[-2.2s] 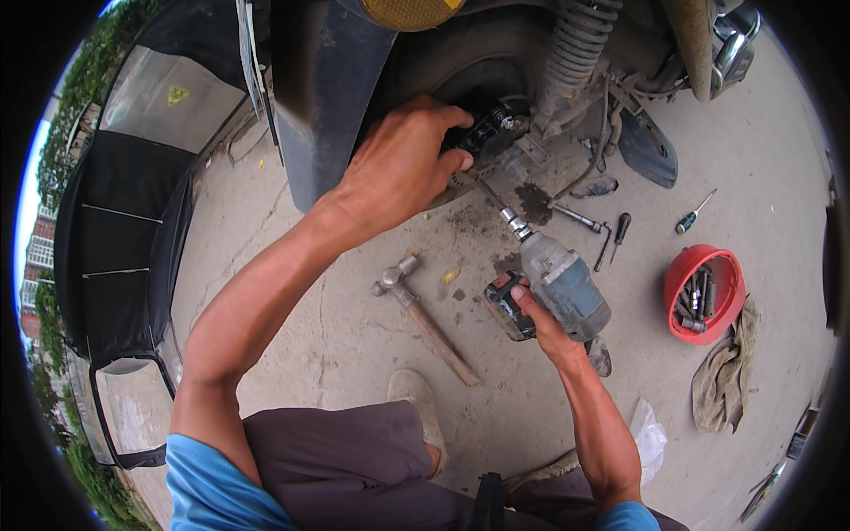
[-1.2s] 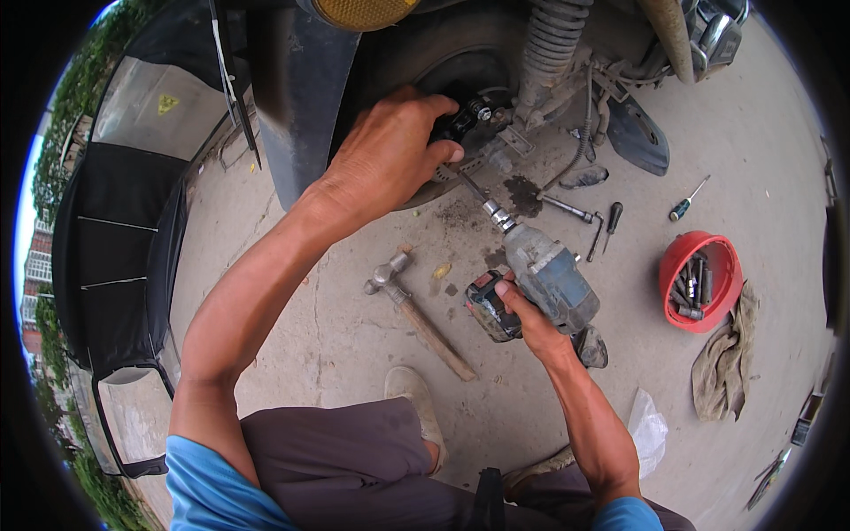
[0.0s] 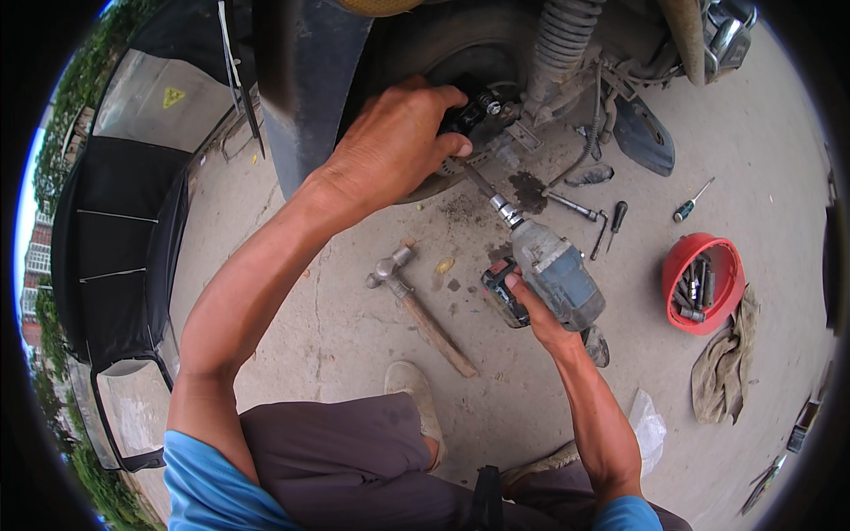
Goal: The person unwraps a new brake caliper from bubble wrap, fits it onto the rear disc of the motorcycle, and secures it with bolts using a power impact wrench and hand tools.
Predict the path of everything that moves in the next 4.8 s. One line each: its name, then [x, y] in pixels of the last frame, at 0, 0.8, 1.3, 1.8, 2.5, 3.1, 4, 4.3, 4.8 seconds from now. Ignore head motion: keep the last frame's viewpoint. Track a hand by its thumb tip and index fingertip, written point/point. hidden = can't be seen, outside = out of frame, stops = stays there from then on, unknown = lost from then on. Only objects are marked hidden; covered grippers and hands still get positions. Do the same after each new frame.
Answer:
cordless impact wrench: [554, 275] [554, 274] [575, 274] [585, 240] [588, 233] [582, 235] [576, 233] stops
left hand: [460, 145]/[455, 99] [463, 137]/[457, 97] [457, 124]/[450, 99] [453, 128]/[445, 100] [451, 128]/[442, 101] [451, 133]/[440, 106] stops
right hand: [506, 280]/[512, 262] [510, 278]/[521, 253] [524, 279]/[534, 256] [532, 244]/[539, 232] [548, 240]/[558, 217] [541, 243]/[551, 218] [535, 242]/[540, 222] [538, 239]/[542, 220] [541, 237]/[548, 218]

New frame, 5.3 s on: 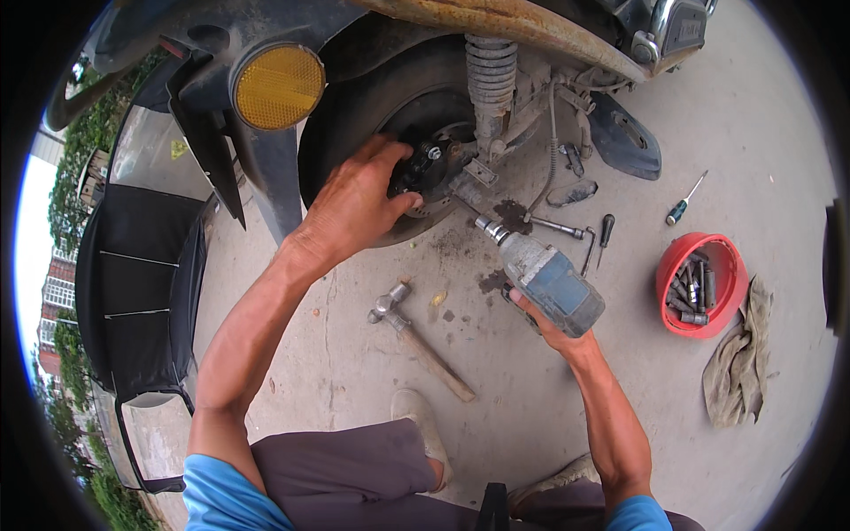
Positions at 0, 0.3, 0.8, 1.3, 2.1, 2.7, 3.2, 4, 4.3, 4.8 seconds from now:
cordless impact wrench: [550, 284] [536, 287] [553, 296] [560, 298] [539, 307] [556, 306] [554, 306] [543, 309] stops
left hand: [410, 199]/[405, 151] [405, 206]/[410, 150] [398, 256]/[399, 213] [469, 223]/[490, 228] [484, 218]/[496, 235] [487, 216]/[499, 234] [451, 225]/[457, 226] [402, 233]/[388, 222] [404, 227]/[390, 215] [411, 239]/[398, 218]
right hand: [511, 295]/[519, 281] [497, 302]/[506, 286] [505, 311]/[513, 288] [514, 311]/[524, 294] [512, 320]/[511, 312] [517, 314]/[523, 304] [516, 312]/[520, 302] [505, 313]/[510, 301] [511, 311]/[515, 298] [519, 314]/[518, 299]

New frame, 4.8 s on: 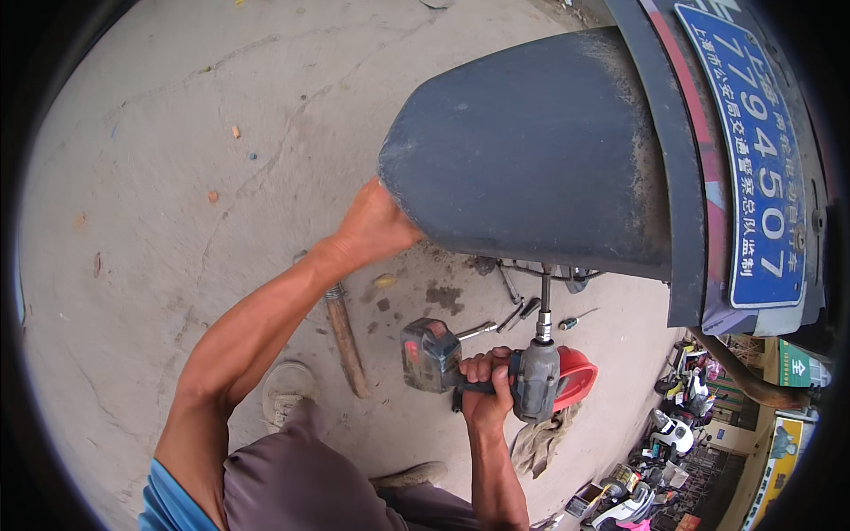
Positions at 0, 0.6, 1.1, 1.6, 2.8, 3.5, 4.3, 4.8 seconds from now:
left hand: [437, 224]/[431, 185] [434, 220]/[428, 161] [438, 226]/[430, 158] [435, 226]/[425, 155] [431, 224]/[422, 171] [409, 231]/[405, 189] [540, 278]/[545, 231] [523, 266]/[526, 265]
right hand: [502, 369]/[494, 350] [513, 377]/[499, 354] [517, 378]/[501, 358] [517, 379]/[506, 356] [522, 380]/[509, 358] [514, 377]/[499, 357] [486, 361]/[483, 345] [488, 369]/[481, 351]

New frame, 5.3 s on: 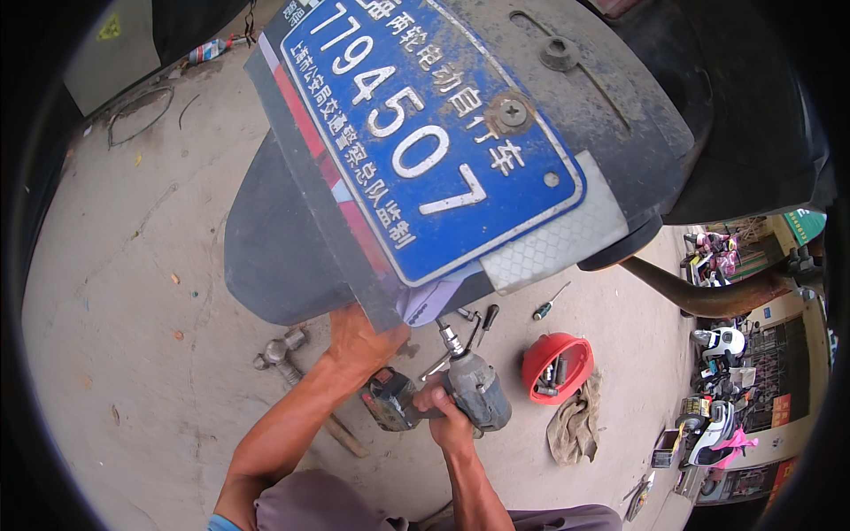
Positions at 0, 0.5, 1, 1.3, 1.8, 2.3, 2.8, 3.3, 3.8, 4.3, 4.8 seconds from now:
cordless impact wrench: [473, 392] [462, 379] [433, 375] [415, 377] [385, 390] [384, 399] [397, 402] [400, 389] [417, 374] [450, 376] [458, 377]
black brake caliper: hidden [428, 241] [428, 241] [428, 241] [409, 246] [405, 261] [418, 255] [432, 248] [440, 250] stops
left hand: [412, 299]/[395, 271] [406, 281]/[372, 234] [396, 274]/[377, 218] [415, 255]/[427, 194] [397, 266]/[412, 217] [395, 271]/[392, 208] [382, 271]/[393, 211] [408, 260]/[429, 203] [288, 314]/[252, 287] [325, 276]/[287, 220] [323, 277]/[294, 225]
right hand: [436, 390]/[430, 377] [418, 383]/[419, 370] [398, 379]/[399, 368] [385, 381]/[393, 363] [372, 388]/[374, 380] [375, 392]/[373, 378] [387, 389]/[389, 376] [378, 390]/[378, 381] [382, 381]/[383, 369] [407, 378]/[414, 373] [414, 378]/[420, 375]

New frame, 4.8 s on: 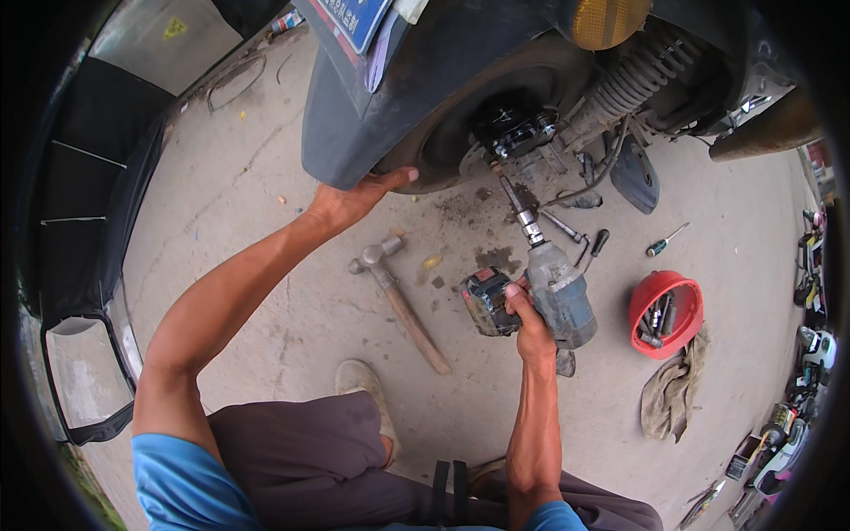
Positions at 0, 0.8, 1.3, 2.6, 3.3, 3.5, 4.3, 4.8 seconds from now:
cordless impact wrench: [555, 295] [564, 294] [566, 293] [586, 300] [579, 299] stops
left hand: [416, 174]/[389, 132] [424, 178]/[390, 136] [423, 179]/[390, 141] [435, 182]/[412, 145] [430, 176]/[397, 138] stops
right hand: [509, 289]/[516, 287] [516, 288]/[525, 284] [518, 288]/[526, 286] [553, 301]/[555, 277] [582, 305]/[561, 285] [583, 302]/[562, 281] [585, 292]/[561, 281] [590, 298]/[561, 286]

